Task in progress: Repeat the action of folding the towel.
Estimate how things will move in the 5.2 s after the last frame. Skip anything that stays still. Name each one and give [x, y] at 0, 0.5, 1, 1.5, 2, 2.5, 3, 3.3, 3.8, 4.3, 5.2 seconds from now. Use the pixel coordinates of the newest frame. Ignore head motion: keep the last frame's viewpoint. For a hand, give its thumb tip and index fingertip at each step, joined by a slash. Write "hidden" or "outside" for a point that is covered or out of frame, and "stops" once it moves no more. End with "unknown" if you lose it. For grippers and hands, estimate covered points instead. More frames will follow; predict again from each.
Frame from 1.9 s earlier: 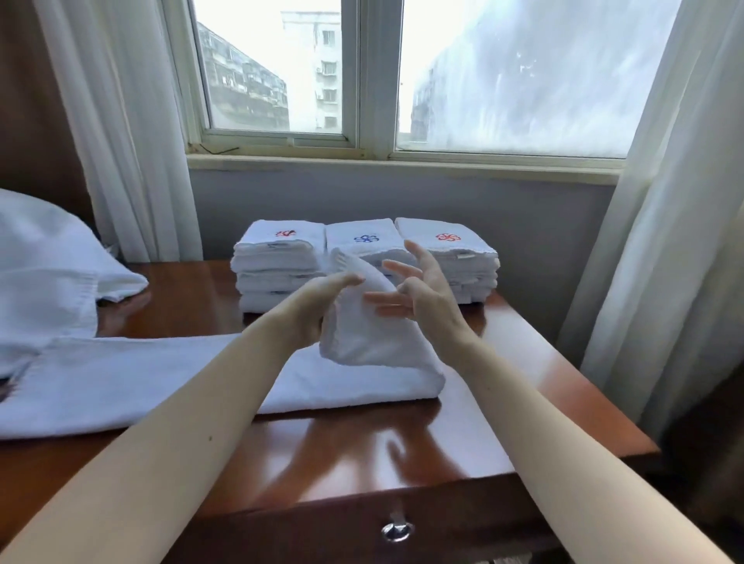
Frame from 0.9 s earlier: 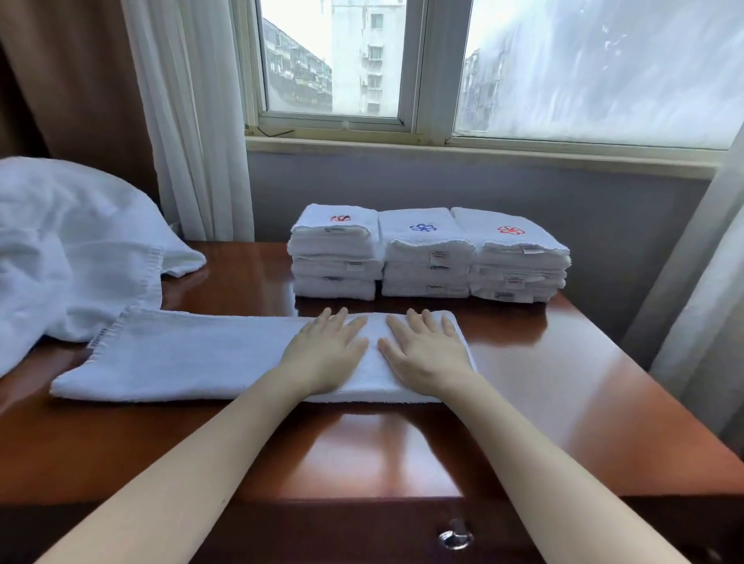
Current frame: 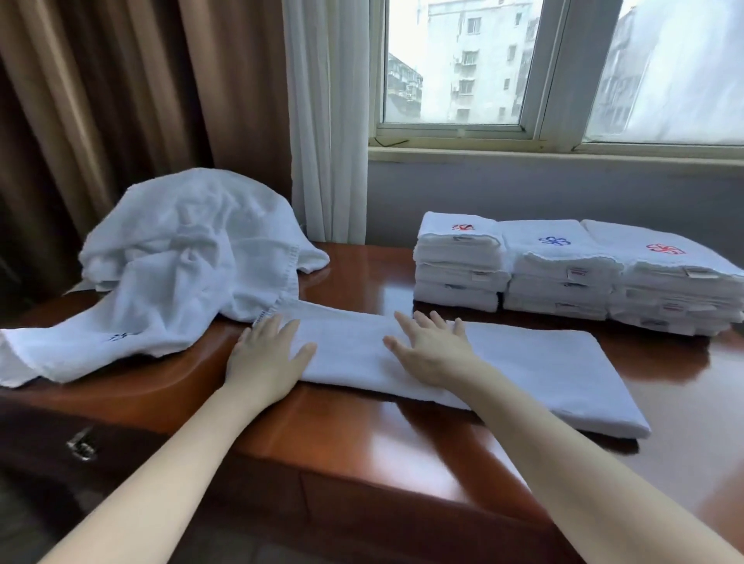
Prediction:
white towel with red flower emblem: [448, 366] [448, 367] [453, 361] [524, 363] [522, 366] [522, 372] [511, 377] [514, 393] [491, 411] [502, 423] [489, 343]
left hand: [312, 341]/[295, 317] [306, 343]/[260, 316] [366, 297]/[363, 285] [523, 260]/[551, 284] [522, 332]/[523, 327] [582, 403]/[521, 326] [510, 345]/[503, 324] [469, 335]/[476, 327] [457, 384]/[415, 344] [445, 437]/[445, 373] [440, 390]/[449, 289]
right hand: [388, 335]/[396, 313] [385, 341]/[398, 321] [404, 305]/[403, 302] [540, 280]/[516, 283] [606, 357]/[599, 350] [576, 331]/[558, 298] [563, 358]/[553, 350] [550, 378]/[584, 388] [523, 412]/[546, 358] [581, 448]/[545, 370] [565, 402]/[548, 298]

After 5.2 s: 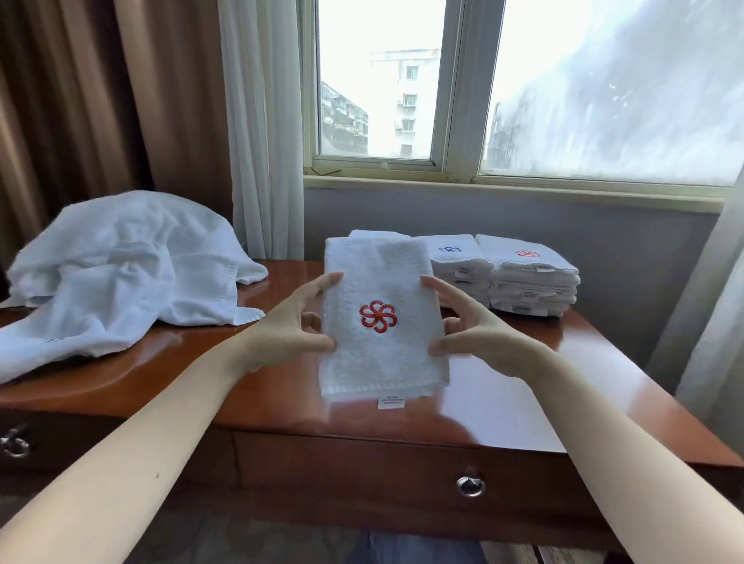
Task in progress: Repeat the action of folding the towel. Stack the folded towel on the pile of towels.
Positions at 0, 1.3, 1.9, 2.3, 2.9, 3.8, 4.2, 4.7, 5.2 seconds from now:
white towel with red flower emblem: [381, 316] [377, 212] [377, 227] stops
white towel with blue flower emblem: [116, 297] [116, 297] [116, 297] [116, 297] [116, 297] [225, 304] [322, 281] [353, 352] [345, 352]
left hand: [339, 347]/[347, 275] [348, 216]/[352, 190] [352, 227]/[348, 224] [290, 244]/[289, 227] [95, 350]/[91, 321] [260, 234]/[259, 235] [321, 238]/[316, 249] [385, 292]/[398, 268] [328, 358]/[344, 353]
right hand: [432, 353]/[421, 281] [409, 225]/[404, 195] [410, 234]/[407, 225] [337, 223]/[329, 203] [193, 310]/[177, 289] [256, 259]/[262, 266] [376, 206]/[374, 218] [423, 261]/[413, 245] [368, 395]/[375, 377]

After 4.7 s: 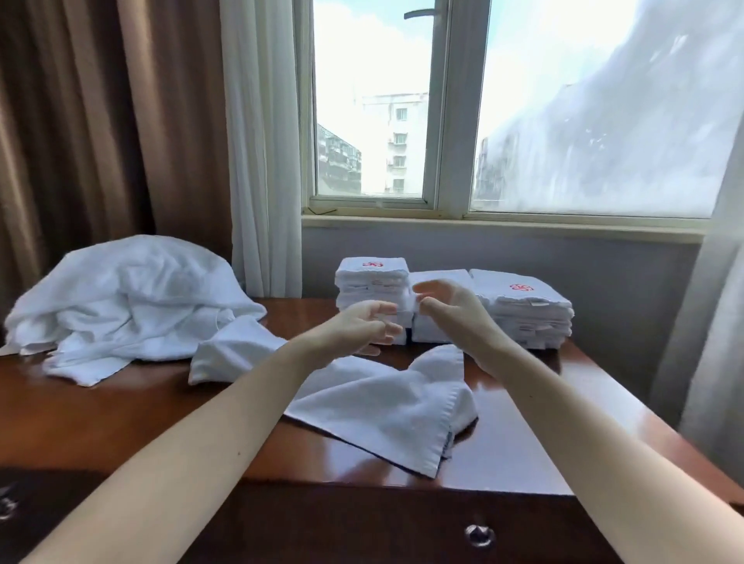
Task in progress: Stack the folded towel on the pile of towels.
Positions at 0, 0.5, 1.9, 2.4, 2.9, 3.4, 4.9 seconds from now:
white towel with blue flower emblem: [355, 395] [347, 395] [359, 308] [400, 408] [412, 414] [424, 431] [426, 443]
left hand: [385, 334]/[397, 309] [330, 401]/[346, 396] [280, 136]/[284, 127] [355, 279]/[360, 277] [383, 304]/[383, 304] [393, 330]/[391, 330] [462, 391]/[461, 369]
right hand: [422, 303]/[411, 287] [372, 440]/[378, 421] [511, 186]/[497, 169] [492, 300]/[487, 290] [510, 313]/[502, 310] [546, 330]/[527, 329] [506, 390]/[505, 372]

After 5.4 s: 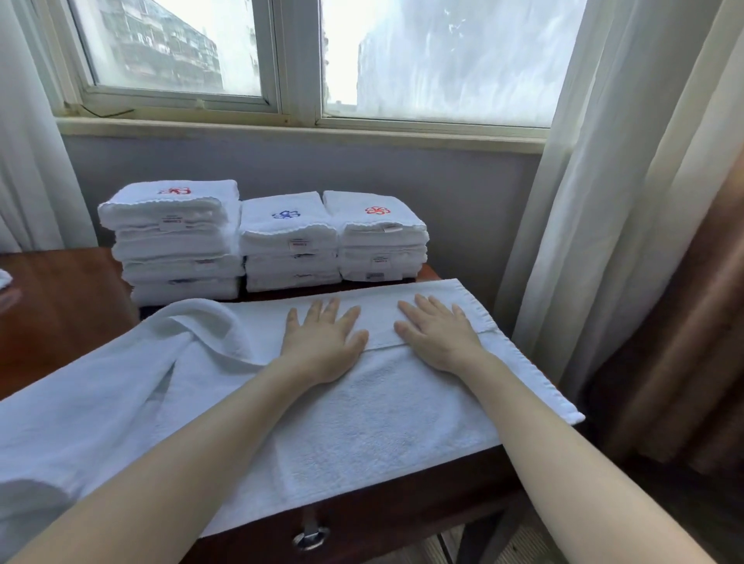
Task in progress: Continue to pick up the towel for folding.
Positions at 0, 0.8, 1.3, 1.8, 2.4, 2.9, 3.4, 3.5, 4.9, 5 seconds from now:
white towel with blue flower emblem: [308, 401] [288, 402] [239, 398] [230, 405] [159, 423] [218, 419] [190, 425] [196, 430] [229, 415] [229, 415]
left hand: [361, 329]/[355, 302] [162, 323]/[169, 329] outside outside outside outside outside [4, 444]/outside [95, 361]/[95, 331] [96, 358]/[94, 328]
right hand: [399, 320]/[400, 300] [235, 313]/[228, 291] outside [78, 419]/[95, 418] outside outside [58, 394]/[42, 374] [63, 400]/[53, 382] [133, 354]/[147, 323] [133, 353]/[147, 321]

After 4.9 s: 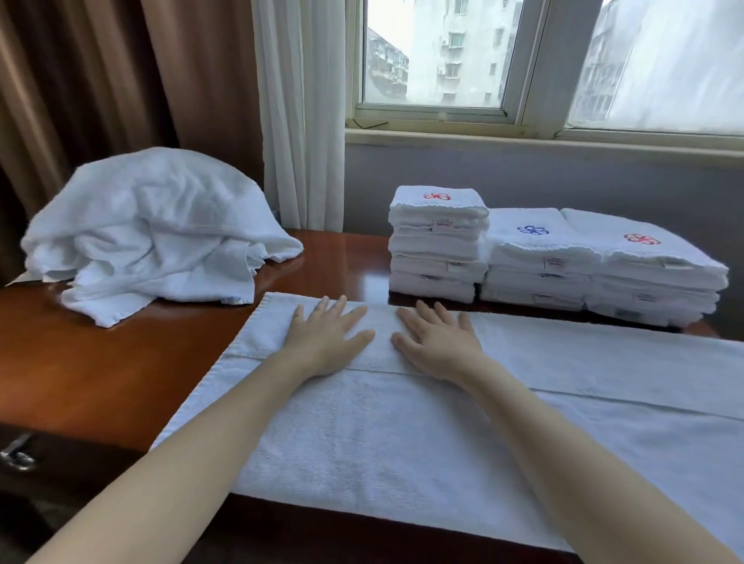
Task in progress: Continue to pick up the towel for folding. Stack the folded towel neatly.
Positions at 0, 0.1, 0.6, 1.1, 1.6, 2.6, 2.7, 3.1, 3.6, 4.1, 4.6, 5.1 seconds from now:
white towel with blue flower emblem: [459, 413] [458, 413] [464, 420] [488, 431] [503, 449] [514, 365] [500, 359] [469, 359] [473, 363] [495, 369] [500, 372] [522, 374]
left hand: [370, 330]/[365, 304] [371, 327]/[364, 301] [364, 338]/[359, 310] [336, 431]/[347, 398] [281, 502]/[292, 469] [299, 288]/[300, 289] [303, 290]/[306, 291] [325, 317]/[342, 318] [344, 323]/[339, 301] [414, 326]/[423, 317] [615, 393]/[636, 379] [659, 390]/[652, 385]
right hand: [395, 332]/[399, 307] [395, 331]/[399, 306] [400, 343]/[406, 316] [389, 400]/[385, 375] [361, 537]/[340, 474] [444, 292]/[435, 295] [440, 290]/[431, 295] [433, 315]/[423, 314] [435, 317]/[422, 315] [512, 351]/[495, 323] [687, 415]/[654, 384] outside

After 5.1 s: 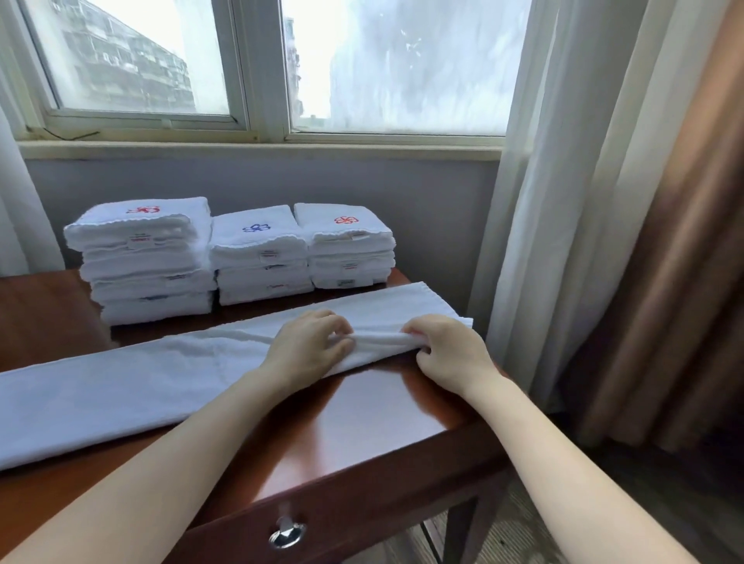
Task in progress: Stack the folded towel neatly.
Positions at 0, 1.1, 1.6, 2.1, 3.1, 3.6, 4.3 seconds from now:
white towel with blue flower emblem: [244, 366] [264, 350] [201, 369] [238, 359] [205, 371] [211, 364] [302, 340]
left hand: [350, 338]/[349, 335] [339, 299]/[348, 300] [290, 323]/[298, 303] [23, 390]/[40, 365] outside outside [172, 312]/[191, 298]
right hand: [431, 347]/[403, 329] [441, 290]/[444, 278] [352, 307]/[348, 289] [92, 374]/[98, 344] [29, 408]/[51, 375] outside [254, 327]/[241, 322]

